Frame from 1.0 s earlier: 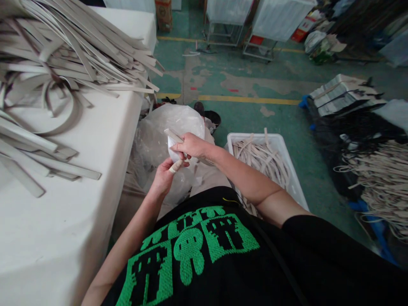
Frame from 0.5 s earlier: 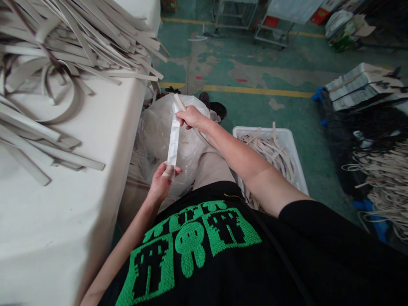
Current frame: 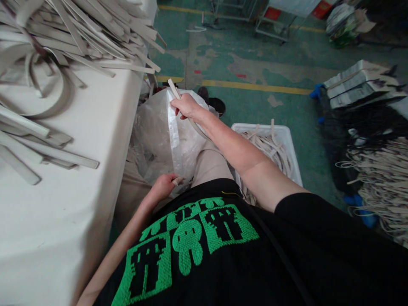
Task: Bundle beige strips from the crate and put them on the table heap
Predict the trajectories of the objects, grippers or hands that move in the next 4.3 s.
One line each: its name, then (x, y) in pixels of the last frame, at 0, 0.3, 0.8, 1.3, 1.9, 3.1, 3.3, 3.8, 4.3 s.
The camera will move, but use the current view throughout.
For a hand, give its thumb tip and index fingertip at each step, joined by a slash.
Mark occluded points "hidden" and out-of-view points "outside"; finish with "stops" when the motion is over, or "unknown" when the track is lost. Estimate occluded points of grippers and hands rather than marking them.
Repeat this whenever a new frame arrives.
beige fabric strip: (182, 112) (182, 115) (181, 165) (178, 168) (180, 164) (179, 166) (169, 167) (176, 167) (182, 161)
white plastic strip: (174, 136) (165, 143) (159, 158) (160, 158) (151, 156) (150, 139) (138, 133) (147, 136) (164, 142)
left hand: (183, 180)/(181, 181) (174, 164)/(174, 168) (163, 151)/(166, 157) (165, 153)/(169, 159) (160, 152)/(161, 154) (163, 151)/(166, 146) (155, 151)/(159, 145) (161, 154)/(165, 149) (175, 156)/(178, 153)

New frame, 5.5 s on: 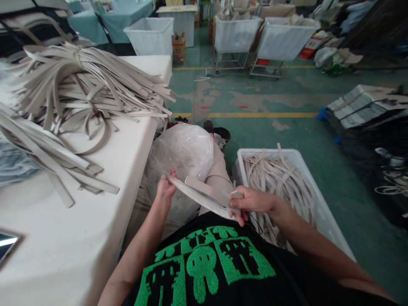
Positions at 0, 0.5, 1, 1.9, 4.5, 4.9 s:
beige fabric strip: (203, 197) (185, 179) (185, 185) (220, 171) hidden hidden
beige fabric strip: hidden hidden hidden hidden (298, 133) (227, 180)
left hand: (170, 169)/(172, 166) (183, 175)/(192, 173) (188, 185)/(193, 193) (200, 196)/(200, 200) (192, 201)/(192, 198) (172, 194)/(169, 192)
right hand: (226, 203)/(228, 217) (188, 185)/(190, 194) (200, 165)/(197, 166) (235, 149)/(236, 152) (319, 109)/(292, 108) (203, 176)/(202, 178)

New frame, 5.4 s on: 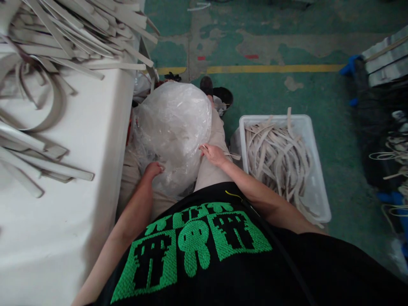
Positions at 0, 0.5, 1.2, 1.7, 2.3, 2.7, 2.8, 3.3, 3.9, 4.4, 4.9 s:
beige fabric strip: (229, 156) (183, 151) (198, 93) (189, 94) (184, 163) (178, 173) (176, 173) (177, 172) (176, 163) (168, 157) (174, 150)
white plastic strip: hidden (171, 150) (170, 148) (170, 134) (158, 166) (163, 167) (157, 167) (155, 165) (153, 159) (151, 159) (154, 149)
left hand: (168, 159)/(166, 161) (170, 164)/(169, 162) (169, 178)/(172, 175) (183, 188)/(183, 191) (164, 167)/(167, 168) (168, 168)/(173, 170) (162, 165)/(168, 168) (164, 162)/(167, 164) (167, 157)/(171, 160) (158, 151)/(163, 154) (157, 145)/(163, 146)
right hand: (200, 148)/(199, 152) (172, 154)/(176, 165) (175, 79)/(176, 90) (164, 64)/(162, 77) (177, 173)/(178, 177) (168, 183)/(170, 184) (172, 181)/(176, 183) (180, 176)/(186, 181) (180, 167)/(173, 152) (177, 157)/(166, 138) (181, 149)/(167, 133)

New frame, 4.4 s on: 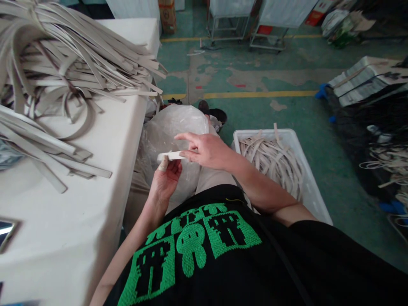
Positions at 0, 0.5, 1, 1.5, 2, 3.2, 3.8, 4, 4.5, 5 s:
beige fabric strip: (175, 156) (180, 149) (184, 149) (184, 149) (183, 151) (196, 170) (193, 169) (181, 154) (176, 168) (177, 168)
white plastic strip: (161, 158) (164, 149) (169, 150) (170, 151) (165, 153) hidden hidden hidden hidden hidden
left hand: (167, 152)/(170, 155) (167, 146)/(171, 148) (174, 144)/(178, 147) (178, 147)/(180, 150) (172, 148)/(175, 152) (184, 163)/(188, 162) (182, 164)/(181, 157) (167, 157)/(171, 146) (166, 147)/(173, 146) (170, 151)/(176, 149)
right hand: (183, 152)/(175, 140) (186, 145)/(176, 135) (189, 145)/(179, 135) (186, 146)/(178, 138) (190, 152)/(179, 153) (188, 137)/(182, 142) (183, 150)/(176, 155) (180, 156)/(176, 161) (172, 168)/(173, 173) (179, 171)/(177, 163)

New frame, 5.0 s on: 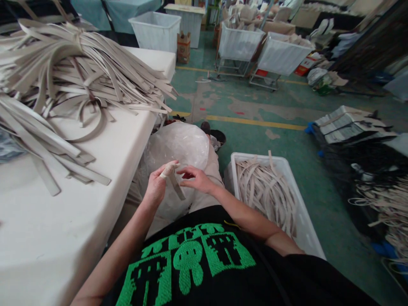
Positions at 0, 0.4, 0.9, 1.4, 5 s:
beige fabric strip: (175, 184) (180, 189) (191, 179) (206, 172) hidden
left hand: (173, 166)/(177, 165) (175, 168)/(181, 162) (194, 181)/(194, 188) (197, 191)/(196, 197) unknown
right hand: (177, 187)/(176, 179) (174, 178)/(181, 179) (192, 162)/(195, 170) (217, 156)/(217, 165) unknown

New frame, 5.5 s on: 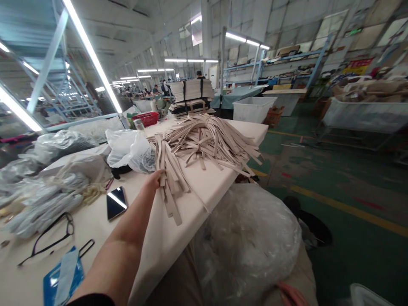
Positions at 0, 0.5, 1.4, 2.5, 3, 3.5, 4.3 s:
bunch of beige strips: (167, 174) (164, 167) (185, 232) (240, 273) (245, 285) (249, 285) (255, 290)
left hand: (166, 165)/(168, 169) (155, 158)/(153, 153) (199, 238)/(208, 224) (226, 233)/(226, 235) (246, 266)/(246, 258) (236, 264)/(238, 269) (231, 247)/(236, 248)

